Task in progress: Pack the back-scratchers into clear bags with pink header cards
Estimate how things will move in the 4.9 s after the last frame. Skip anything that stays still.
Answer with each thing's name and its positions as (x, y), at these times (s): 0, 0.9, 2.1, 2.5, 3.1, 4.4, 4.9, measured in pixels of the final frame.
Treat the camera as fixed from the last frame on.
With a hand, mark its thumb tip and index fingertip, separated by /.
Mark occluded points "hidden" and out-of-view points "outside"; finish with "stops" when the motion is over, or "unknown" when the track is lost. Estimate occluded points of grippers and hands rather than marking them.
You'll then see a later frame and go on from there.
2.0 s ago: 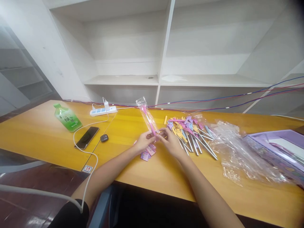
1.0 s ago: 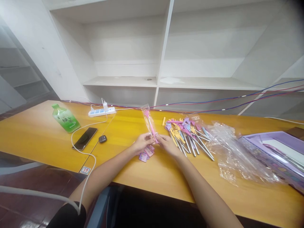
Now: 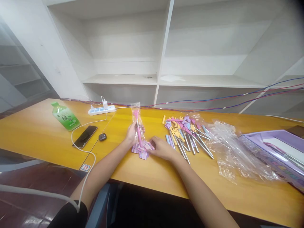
pink back-scratcher in clear bag: (139, 130) (141, 154) (140, 159) (145, 162) (140, 176) (144, 171) (144, 171)
pink header card: (149, 146) (150, 127) (146, 137) (154, 133) (156, 131) (157, 135) (160, 131)
left hand: (137, 118)/(140, 124) (151, 131)/(152, 131) (145, 125)/(153, 133) (154, 135)/(156, 135) (151, 130)/(153, 134) (153, 135)/(153, 136) (151, 130)/(152, 135)
right hand: (148, 151)/(151, 146) (159, 133)/(157, 133) (150, 140)/(151, 143) (157, 134)/(157, 138) (158, 132)/(157, 132) (155, 136)/(157, 140) (162, 131)/(162, 133)

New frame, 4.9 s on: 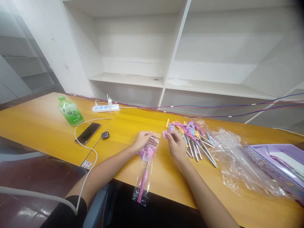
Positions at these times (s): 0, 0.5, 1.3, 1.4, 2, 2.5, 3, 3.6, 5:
pink back-scratcher in clear bag: (145, 172) (145, 173) (146, 173) (146, 172) (150, 176) (151, 181) (150, 179) (150, 177) (153, 177)
pink header card: (165, 134) (159, 135) (154, 139) (154, 139) (156, 140) (160, 142) (159, 138) stops
right hand: (167, 134)/(166, 136) (162, 137)/(163, 134) (159, 140)/(154, 136) (159, 140)/(155, 136) (162, 138)/(155, 134) (161, 144)/(160, 139) (163, 138)/(166, 138) (161, 137)/(163, 137) (164, 135)/(164, 137)

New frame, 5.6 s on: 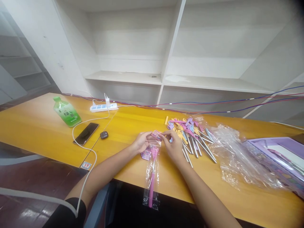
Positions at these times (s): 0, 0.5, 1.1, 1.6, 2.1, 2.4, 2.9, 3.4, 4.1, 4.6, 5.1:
pink back-scratcher in clear bag: (153, 175) (152, 174) (153, 172) (153, 175) (159, 153) (252, 141) outside stops
pink header card: (156, 136) (153, 136) (156, 136) (156, 137) (150, 130) (227, 121) (299, 145) stops
yellow telescopic back-scratcher: hidden hidden hidden hidden hidden hidden hidden hidden (192, 137) (178, 140) (177, 141)
left hand: (153, 132)/(157, 133) (153, 131)/(156, 133) (159, 138)/(159, 137) (157, 136)/(157, 137) (150, 129)/(150, 130) (146, 126)/(146, 124) (146, 131)/(148, 128) (148, 134)/(151, 132) (150, 137)/(153, 135) stops
right hand: (161, 135)/(162, 136) (157, 140)/(156, 138) (161, 136)/(157, 136) (157, 136)/(161, 135) (159, 159)/(160, 157) (246, 152)/(254, 159) (216, 133)/(216, 137) (180, 135)/(184, 135) (188, 130)/(186, 133) (174, 137)/(176, 139) (173, 143)/(177, 145)

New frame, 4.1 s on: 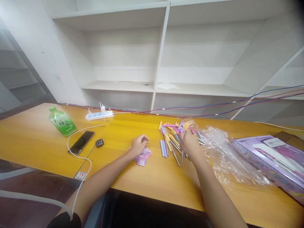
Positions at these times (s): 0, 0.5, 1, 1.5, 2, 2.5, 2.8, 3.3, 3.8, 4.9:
yellow telescopic back-scratcher: (184, 141) (172, 145) (171, 145) (165, 149) (178, 135) (172, 135) (171, 135) (169, 134) (165, 138) (159, 142)
yellow handle grip: hidden hidden hidden (149, 144) (151, 140) (150, 140) (148, 140) (149, 140) (140, 139) (143, 142)
left hand: (145, 142)/(148, 141) (146, 143)/(149, 142) (146, 143)/(149, 143) (154, 141)/(152, 145) (151, 140)/(154, 141) (151, 141)/(154, 140) (149, 141)/(153, 141) (149, 141)/(153, 140) (133, 131)/(139, 130) (138, 136)/(144, 136)
right hand: (180, 134)/(179, 137) (168, 141)/(171, 144) (168, 147)/(172, 149) (157, 138)/(159, 144) (185, 127)/(180, 133) (179, 128)/(175, 134) (176, 129)/(171, 135) (176, 128)/(174, 129) (179, 129)/(177, 137) (169, 133)/(171, 142)

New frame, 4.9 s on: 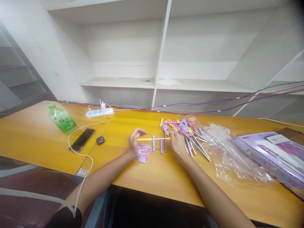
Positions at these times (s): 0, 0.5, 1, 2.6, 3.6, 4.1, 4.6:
yellow telescopic back-scratcher: (160, 139) (159, 140) (159, 140) (168, 145) (167, 135) (153, 139) (154, 140)
yellow handle grip: (144, 139) (145, 140) (146, 141) (107, 139) (119, 132) (138, 139) (138, 139)
left hand: (139, 133)/(145, 133) (141, 135)/(147, 135) (142, 136)/(148, 137) (114, 142)/(110, 141) (122, 132)/(120, 135) (141, 142)/(141, 143) (141, 140)/(141, 141)
right hand: (170, 130)/(172, 139) (168, 131)/(170, 140) (168, 131)/(170, 140) (229, 151)/(227, 153) unknown

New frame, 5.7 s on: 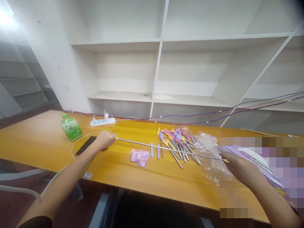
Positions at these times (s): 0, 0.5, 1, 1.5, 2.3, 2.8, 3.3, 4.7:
yellow telescopic back-scratcher: (167, 149) (167, 152) (161, 147) (154, 151) (155, 147) (171, 151) (174, 149) (151, 136)
yellow handle grip: (111, 138) (110, 141) (140, 146) (141, 151) (125, 143) (111, 141) (113, 138) (140, 141)
left hand: (113, 137)/(112, 140) (115, 141)/(112, 145) (137, 148)/(137, 149) (142, 152)/(142, 154) (124, 144)/(125, 147) (112, 140)/(112, 144) (117, 135)/(116, 139) (143, 141)/(145, 141)
right hand: (225, 160)/(224, 164) (221, 161)/(218, 162) (181, 150)/(178, 151) (161, 151)/(160, 153) (186, 153)/(184, 155) (227, 160)/(228, 162) unknown

